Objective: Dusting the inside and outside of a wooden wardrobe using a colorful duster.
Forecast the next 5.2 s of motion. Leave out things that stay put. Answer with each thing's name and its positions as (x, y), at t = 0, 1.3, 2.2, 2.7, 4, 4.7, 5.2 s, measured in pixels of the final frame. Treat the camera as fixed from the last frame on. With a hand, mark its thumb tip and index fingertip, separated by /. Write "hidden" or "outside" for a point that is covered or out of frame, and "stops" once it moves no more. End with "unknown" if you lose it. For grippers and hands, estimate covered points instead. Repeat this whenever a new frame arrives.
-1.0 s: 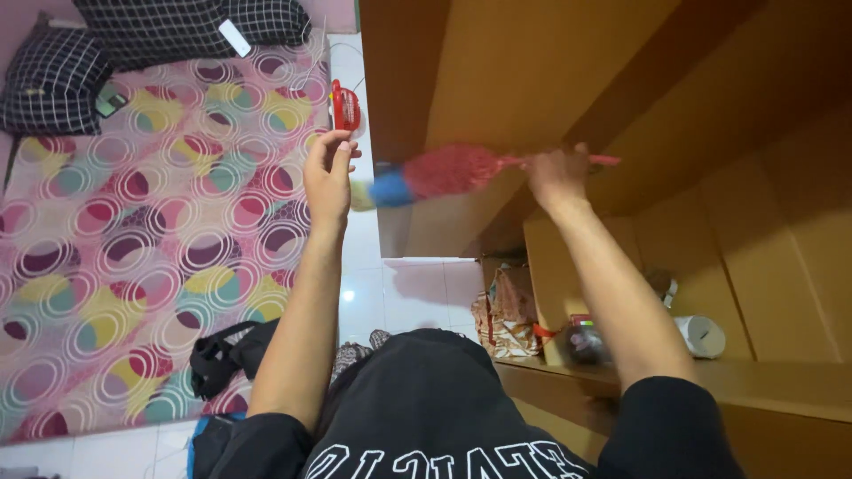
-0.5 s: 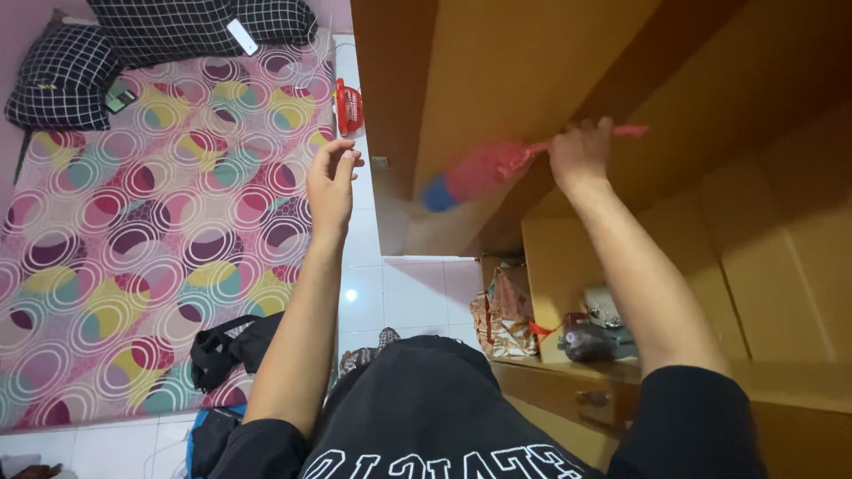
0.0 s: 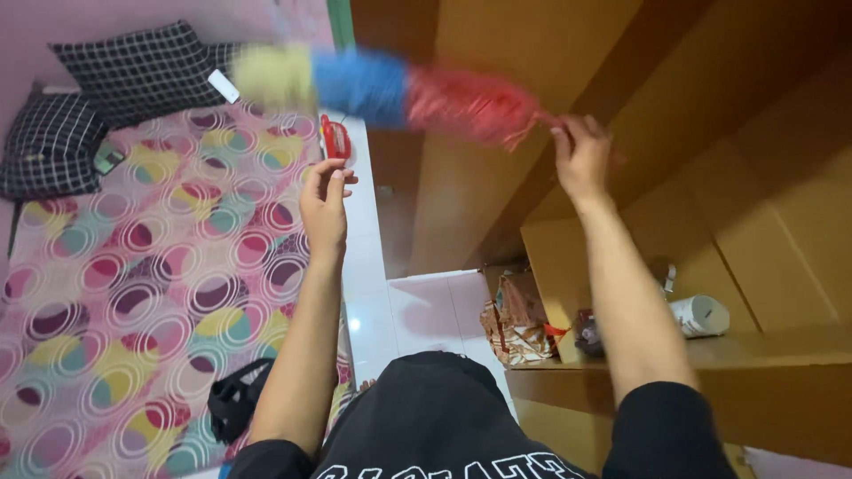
colorful duster: (419, 100) (594, 12) outside outside outside (654, 6) (540, 39)
left hand: (339, 172)/(342, 162) (384, 162)/(390, 153) (402, 166)/(407, 158) (411, 164)/(415, 155) (417, 161)/(421, 152) (433, 161)/(438, 154) (397, 163)/(405, 155)
right hand: (552, 130)/(553, 121) (543, 145)/(534, 137) (558, 112)/(549, 109) (575, 99)/(564, 96) (530, 128)/(533, 108) (576, 147)/(564, 149) (526, 161)/(517, 161)

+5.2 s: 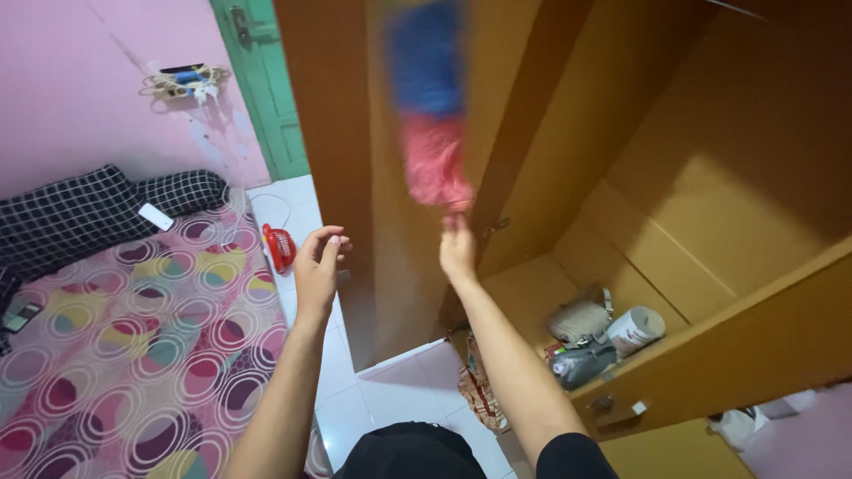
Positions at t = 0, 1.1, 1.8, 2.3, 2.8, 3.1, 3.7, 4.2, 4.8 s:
colorful duster: (431, 122) (372, 157) (364, 157) (496, 132) (441, 136) (510, 130) (481, 137) (394, 164) (475, 149)
left hand: (335, 239)/(341, 231) (293, 248)/(300, 240) (300, 246)/(305, 239) (313, 246)/(317, 238) (322, 250)/(326, 241) (331, 248)/(335, 240) (332, 250)/(336, 243) (323, 248)/(328, 241) (304, 251)/(308, 244)
right hand: (448, 216)/(442, 217) (396, 240)/(396, 234) (392, 239)/(391, 233) (447, 227)/(440, 230) (446, 226)/(437, 228) (458, 227)/(449, 228) (458, 232)/(449, 232) (417, 247)/(416, 242) (436, 245)/(429, 248)

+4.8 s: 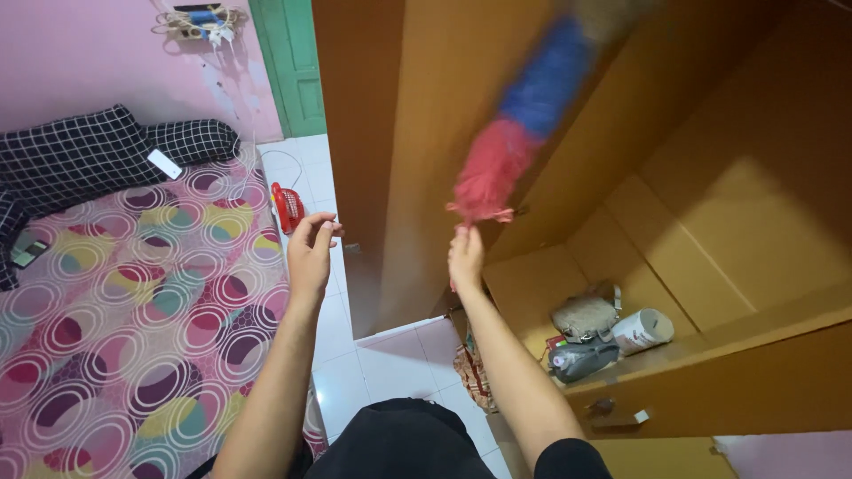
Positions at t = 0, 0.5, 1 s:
colorful duster: (516, 130) (525, 146) (452, 168)
left hand: (329, 225)/(334, 217) (320, 223)/(327, 217) (325, 195)/(307, 170)
right hand: (462, 228)/(454, 231) (472, 235)/(464, 236) (440, 255)/(440, 250)

